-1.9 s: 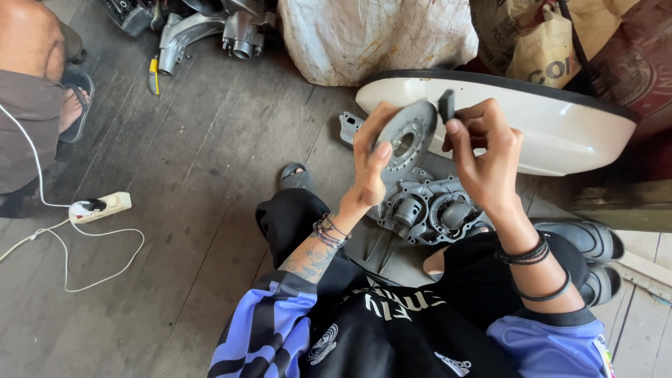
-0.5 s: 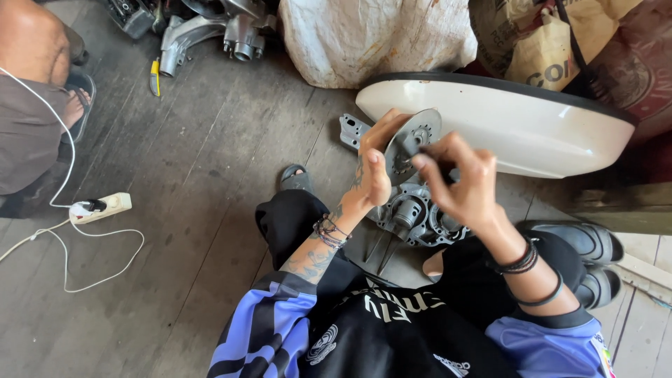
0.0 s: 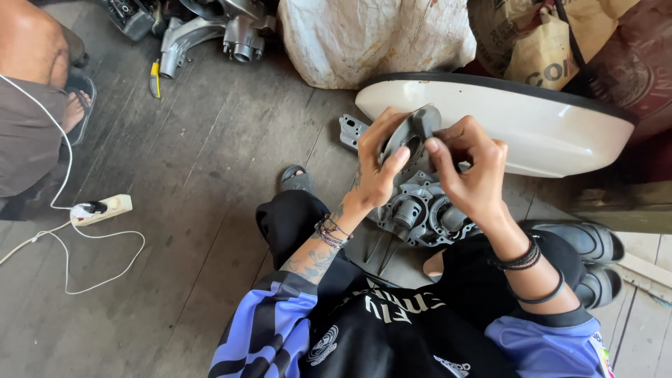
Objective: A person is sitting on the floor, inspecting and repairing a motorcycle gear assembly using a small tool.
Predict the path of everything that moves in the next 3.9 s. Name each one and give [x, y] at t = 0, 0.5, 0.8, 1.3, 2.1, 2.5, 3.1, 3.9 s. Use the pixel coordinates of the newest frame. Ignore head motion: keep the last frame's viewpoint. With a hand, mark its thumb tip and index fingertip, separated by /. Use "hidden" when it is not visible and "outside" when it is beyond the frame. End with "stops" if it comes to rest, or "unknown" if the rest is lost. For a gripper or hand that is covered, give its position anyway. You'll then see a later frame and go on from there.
round metal gear disc: [407, 139] [407, 143] [406, 145] [398, 141] [395, 141] [394, 141] [373, 126] [399, 122]
dark long-handled brush: [424, 126] [439, 116] [449, 106] [424, 127] [431, 124] [436, 121] [406, 151] [435, 174]
left hand: [405, 149]/[424, 118] [405, 149]/[424, 117] [396, 142]/[417, 121] [384, 140]/[405, 120] [379, 142]/[401, 123] [377, 145]/[399, 124] [343, 130]/[353, 121] [372, 118]/[395, 97]
right hand: [427, 138]/[432, 142] [443, 123]/[453, 134] [452, 116]/[460, 120] [432, 136]/[439, 137] [437, 134]/[445, 137] [442, 131]/[450, 135] [410, 160]/[420, 162] [406, 175]/[415, 170]

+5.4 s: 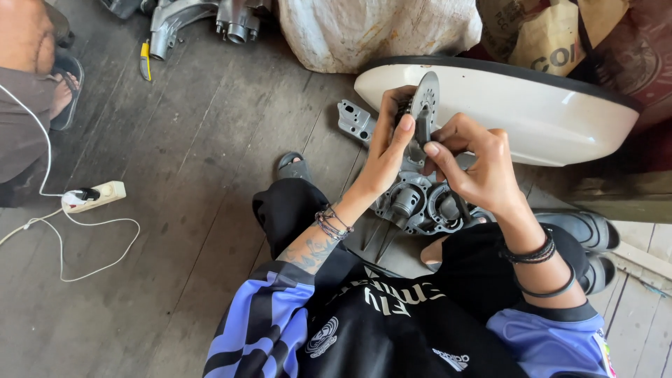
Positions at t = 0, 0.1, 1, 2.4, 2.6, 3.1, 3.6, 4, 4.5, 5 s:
round metal gear disc: [423, 107] [420, 106] [436, 123] [382, 109] [384, 111] [395, 118] stops
dark long-handled brush: [424, 131] [420, 140] [444, 131] [433, 135] [431, 145] [431, 158] [438, 132] [416, 149] [430, 133] [409, 158]
left hand: [407, 117]/[418, 88] [403, 115]/[414, 85] [421, 134]/[443, 105] [340, 100]/[362, 85] [344, 101]/[366, 82] [378, 109]/[394, 79] [376, 106]/[392, 80] [378, 104]/[394, 85] [374, 102]/[393, 84] [372, 102]/[392, 84]
right hand: [426, 146]/[432, 149] [424, 155]/[431, 156] [441, 136]/[448, 147] [437, 142]/[445, 140] [432, 154]/[437, 146] [414, 163]/[419, 155] [435, 133]/[449, 135] [419, 155]/[424, 147] [427, 137]/[441, 136] [408, 167]/[418, 157]

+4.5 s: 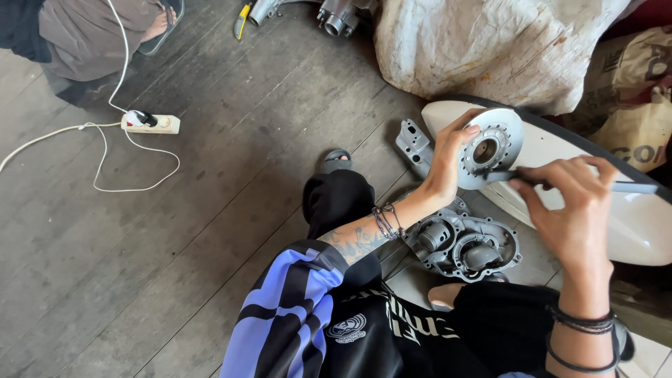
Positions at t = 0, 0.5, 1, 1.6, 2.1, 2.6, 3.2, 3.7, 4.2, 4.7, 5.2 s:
round metal gear disc: [486, 148] [486, 149] [485, 148] [484, 148] [490, 153] [492, 154] [494, 156] [492, 160] [504, 171] [509, 179] [501, 170]
dark long-handled brush: [514, 175] [484, 192] [522, 174] [522, 177] [548, 156] [547, 157] [525, 171] [533, 163] [548, 162] [537, 168] [550, 153]
left hand: [474, 128]/[498, 118] [473, 127]/[497, 117] [471, 127]/[495, 118] [467, 127]/[492, 114] [471, 130]/[501, 120] [474, 132]/[505, 119] [477, 139]/[513, 120] [474, 149]/[515, 126] [494, 159]/[527, 146] [505, 164]/[534, 159] [486, 149]/[517, 140]
right hand: [509, 178]/[525, 181] [481, 199]/[495, 193] [518, 177]/[533, 183] [514, 183]/[529, 181] [553, 165]/[559, 161] [543, 168]/[552, 180] [522, 184]/[531, 193] [531, 175]/[534, 180] [540, 177]/[549, 181] [528, 182]/[539, 184] [564, 164]/[569, 162]

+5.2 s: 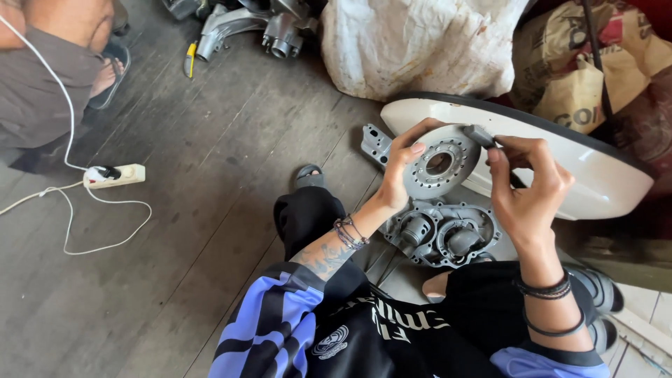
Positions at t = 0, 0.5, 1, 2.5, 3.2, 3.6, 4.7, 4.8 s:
round metal gear disc: [441, 162] [433, 157] [425, 148] [427, 147] [434, 148] [446, 156] [450, 167] [448, 167]
dark long-handled brush: [483, 138] [476, 148] [457, 169] [425, 176] [431, 172] [427, 178] [459, 158] [471, 149]
left hand: [422, 145]/[450, 131] [415, 141]/[446, 126] [400, 130]/[424, 119] [397, 131]/[429, 108] [408, 137]/[443, 113] [428, 144]/[466, 122] [443, 151]/[468, 137] [440, 156]/[463, 144]
right hand: [497, 145]/[501, 142] [487, 157]/[495, 157] [466, 174]/[472, 176] [435, 182]/[437, 179] [438, 181]/[441, 179] [437, 185]/[440, 182] [470, 167]/[476, 170] [478, 158]/[484, 161]

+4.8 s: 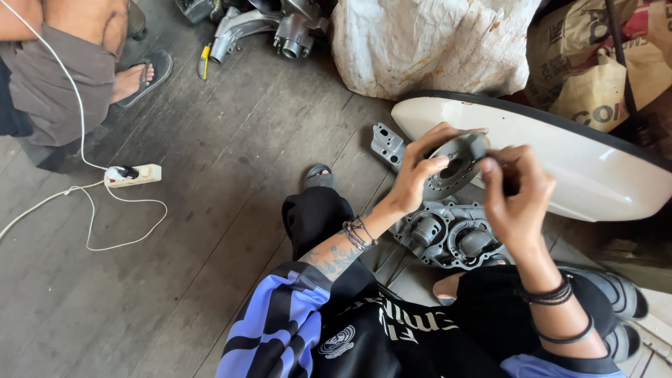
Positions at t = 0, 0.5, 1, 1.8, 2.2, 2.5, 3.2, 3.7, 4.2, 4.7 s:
round metal gear disc: [453, 167] [449, 164] [444, 159] [443, 157] [442, 157] [443, 157] [440, 155] stops
dark long-handled brush: [478, 149] [476, 147] [476, 150] [474, 152] [502, 133] [489, 161] [490, 165] [490, 167] [486, 173] [476, 181]
left hand: [444, 157]/[469, 144] [435, 155]/[468, 138] [426, 151]/[465, 128] [424, 152]/[462, 129] [420, 149]/[450, 129] [419, 147]/[461, 122] [420, 147]/[461, 120] [416, 147]/[455, 120] [412, 148]/[449, 122] [411, 148]/[445, 122]
right hand: [485, 158]/[491, 161] [487, 158]/[492, 162] [485, 159]/[494, 163] [483, 160]/[490, 166] [515, 145]/[517, 141] [491, 165]/[501, 161] [482, 166]/[496, 165] [484, 170]/[496, 165] [475, 182]/[494, 174] [468, 191]/[478, 180]

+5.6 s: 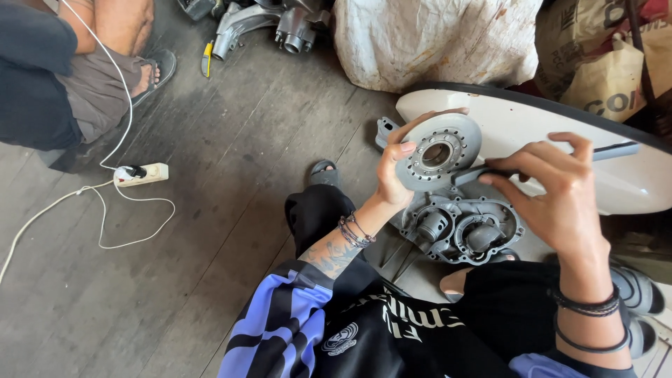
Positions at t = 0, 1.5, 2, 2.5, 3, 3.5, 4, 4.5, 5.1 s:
dark long-handled brush: [490, 171] [493, 170] [475, 181] [481, 176] [482, 175] [470, 183] [522, 147] [489, 149] [477, 162]
right hand: [480, 177]/[496, 172] [483, 176]/[499, 171] [467, 192]/[480, 180] [472, 184]/[489, 175] [472, 182]/[488, 177] [465, 189]/[478, 182] [525, 152]/[537, 149] [488, 162]/[501, 170] [475, 173]/[491, 177]

